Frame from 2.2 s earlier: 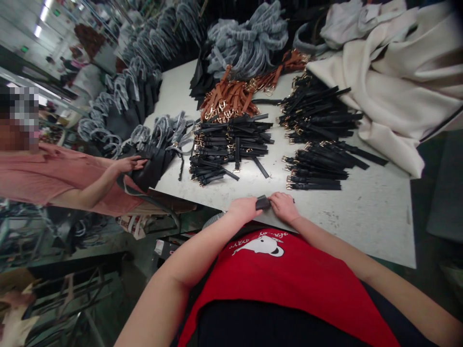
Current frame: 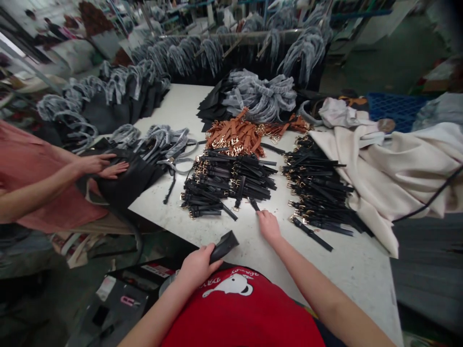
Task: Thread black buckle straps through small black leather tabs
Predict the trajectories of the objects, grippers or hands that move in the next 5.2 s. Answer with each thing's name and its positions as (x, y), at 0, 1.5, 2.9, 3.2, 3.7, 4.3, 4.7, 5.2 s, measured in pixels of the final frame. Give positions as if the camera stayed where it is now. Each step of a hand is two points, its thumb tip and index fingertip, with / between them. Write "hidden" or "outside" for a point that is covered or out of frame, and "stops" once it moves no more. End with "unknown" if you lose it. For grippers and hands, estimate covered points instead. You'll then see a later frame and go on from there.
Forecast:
flat black leather tab: (224, 246) (257, 250) (273, 253) (279, 253) (255, 253) (258, 270) (273, 267) (276, 271)
black strap with gold buckle: (255, 207) (276, 247) (281, 251) (282, 251) (274, 251) (280, 259) (284, 257) (281, 259)
left hand: (220, 262)/(215, 254) (258, 261)/(248, 250) (274, 262)/(265, 251) (276, 264)/(267, 253) (256, 264)/(244, 254) (261, 286)/(248, 273) (272, 282)/(259, 269) (281, 281)/(268, 267)
right hand: (261, 220)/(257, 214) (265, 251)/(262, 243) (276, 248)/(274, 248) (276, 248)/(274, 248) (275, 251)/(273, 249) (276, 261)/(273, 258) (278, 260)/(273, 255) (279, 258)/(273, 250)

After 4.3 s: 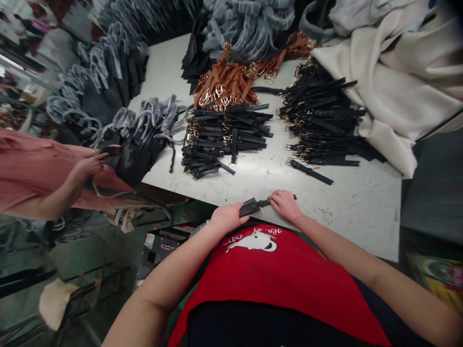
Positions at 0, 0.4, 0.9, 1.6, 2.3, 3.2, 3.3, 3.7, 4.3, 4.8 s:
flat black leather tab: (249, 207) (263, 203) (264, 205) (251, 208) (231, 197) (207, 198) (209, 201) (241, 188) (245, 188) (246, 188)
black strap with gold buckle: (276, 200) (280, 198) (277, 200) (275, 202) (275, 202) (307, 179) stops
black strap with gold buckle: hidden hidden hidden hidden hidden (241, 163) (254, 174) (268, 188) stops
left hand: (250, 217)/(242, 211) (261, 214)/(251, 207) (268, 211)/(258, 203) (253, 217)/(243, 210) (228, 205)/(222, 202) (206, 208)/(202, 205) (208, 210)/(204, 207) (241, 197)/(234, 192) (248, 195)/(240, 190) (245, 195)/(237, 190)
right hand: (271, 201)/(269, 200) (272, 200)/(269, 197) (273, 198)/(269, 194) (278, 203)/(270, 196) (275, 203)/(275, 197) (239, 167)/(238, 168) (246, 177)/(245, 175) (260, 186)/(258, 184) (262, 185)/(259, 182) (258, 191)/(255, 185)

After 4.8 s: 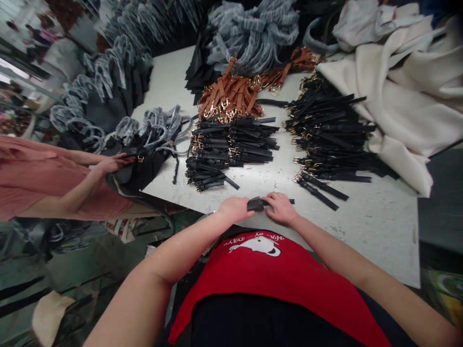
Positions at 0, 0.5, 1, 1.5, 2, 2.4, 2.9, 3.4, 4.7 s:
flat black leather tab: (255, 204) (264, 200) (256, 202) (243, 204) (247, 216) (254, 211) (266, 207) (246, 204) (217, 210)
black strap with gold buckle: (276, 201) (278, 201) (274, 202) (270, 202) (273, 206) (276, 206) (279, 206) (274, 208) (326, 190)
left hand: (253, 212)/(245, 206) (261, 209)/(253, 204) (259, 208)/(249, 202) (244, 210)/(234, 205) (249, 225)/(239, 219) (257, 219)/(247, 212) (264, 216)/(253, 209) (248, 213)/(238, 208) (216, 220)/(214, 214)
right hand: (266, 207)/(262, 200) (271, 201)/(266, 194) (268, 200)/(264, 194) (266, 202)/(264, 198) (271, 206)/(268, 204) (270, 206)/(268, 204) (271, 205)/(269, 204) (270, 210)/(271, 206) (242, 178)/(238, 175)

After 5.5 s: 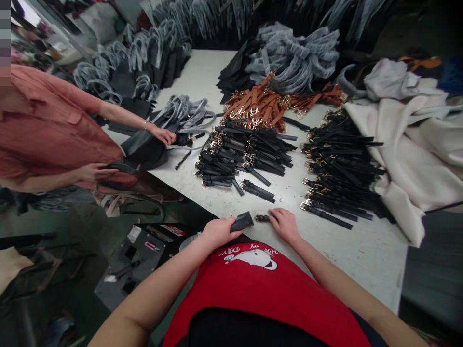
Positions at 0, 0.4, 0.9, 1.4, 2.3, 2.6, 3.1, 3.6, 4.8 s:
flat black leather tab: (242, 222) (260, 220) (252, 219) (250, 220) (276, 221) (275, 222) (249, 224) (261, 233) (271, 229)
black strap with gold buckle: (273, 219) (278, 219) (275, 218) (273, 219) (282, 221) (281, 221) (276, 222) (281, 229) (283, 228)
left hand: (241, 234)/(233, 226) (263, 230)/(254, 221) (252, 230)/(242, 221) (250, 229)/(241, 221) (274, 229)/(262, 220) (273, 230)/(262, 220) (245, 236)/(238, 226) (263, 241)/(253, 231) (267, 241)/(258, 230)
right hand: (270, 219)/(269, 213) (273, 217)/(271, 216) (269, 222)/(265, 214) (266, 223)/(263, 217) (273, 218)/(270, 216) (273, 218)/(270, 216) (272, 224)/(272, 222) (277, 230)/(274, 227) (278, 228)/(277, 227)

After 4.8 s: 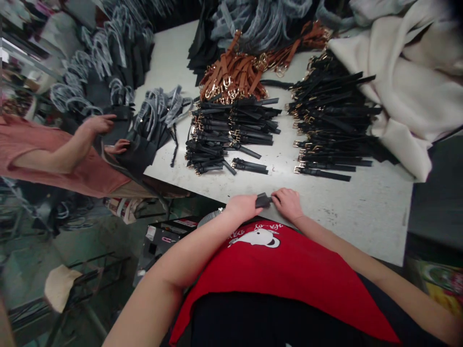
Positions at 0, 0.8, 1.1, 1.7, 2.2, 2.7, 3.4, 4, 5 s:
flat black leather tab: (262, 200) (256, 204) (247, 205) (232, 198) (217, 198) (231, 189) (248, 186) (260, 181) (241, 190)
black strap with gold buckle: (279, 198) (277, 199) (275, 199) (332, 181) stops
black strap with gold buckle: (250, 169) (250, 169) (250, 169) (250, 169) (252, 175) (261, 184) (269, 186) (273, 183) (269, 185)
left hand: (259, 212)/(251, 204) (254, 214)/(244, 206) (249, 214)/(240, 208) (231, 207)/(224, 202) (216, 207)/(210, 203) (229, 198)/(225, 193) (250, 193)/(241, 188) (256, 190)/(247, 185) (243, 195)/(236, 191)
right hand: (273, 198)/(273, 198) (273, 198)/(273, 197) (271, 200)/(272, 197) (311, 183)/(315, 174) (247, 182)/(247, 176) (249, 188)/(251, 183) (262, 185)/(261, 184) stops

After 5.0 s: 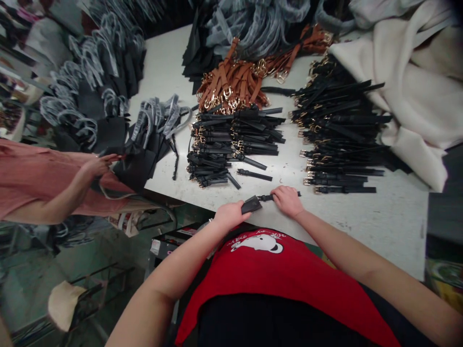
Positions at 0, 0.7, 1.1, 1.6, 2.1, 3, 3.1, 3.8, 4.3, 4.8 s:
flat black leather tab: (251, 205) (264, 201) (248, 203) (255, 218) (278, 208) (272, 209) (266, 214) (274, 208) (263, 199) (231, 203)
black strap with gold buckle: (279, 196) (282, 196) (280, 196) (283, 204) (290, 202) (288, 201) (287, 203) (289, 200) (284, 205) (330, 198)
left hand: (254, 212)/(246, 206) (267, 209)/(258, 201) (251, 211)/(242, 205) (259, 227)/(249, 220) (275, 218)/(264, 211) (271, 222)/(261, 212) (268, 225)/(258, 216) (275, 218)/(265, 207) (262, 210)/(254, 202) (230, 214)/(226, 207)
right hand: (274, 196)/(273, 195) (275, 195)/(273, 194) (274, 196)/(273, 193) (280, 207)/(278, 203) (281, 203)/(278, 202) (282, 202)/(279, 199) (282, 202)/(279, 199) (283, 202)/(280, 199) (279, 206)/(280, 200) (306, 193)/(312, 185)

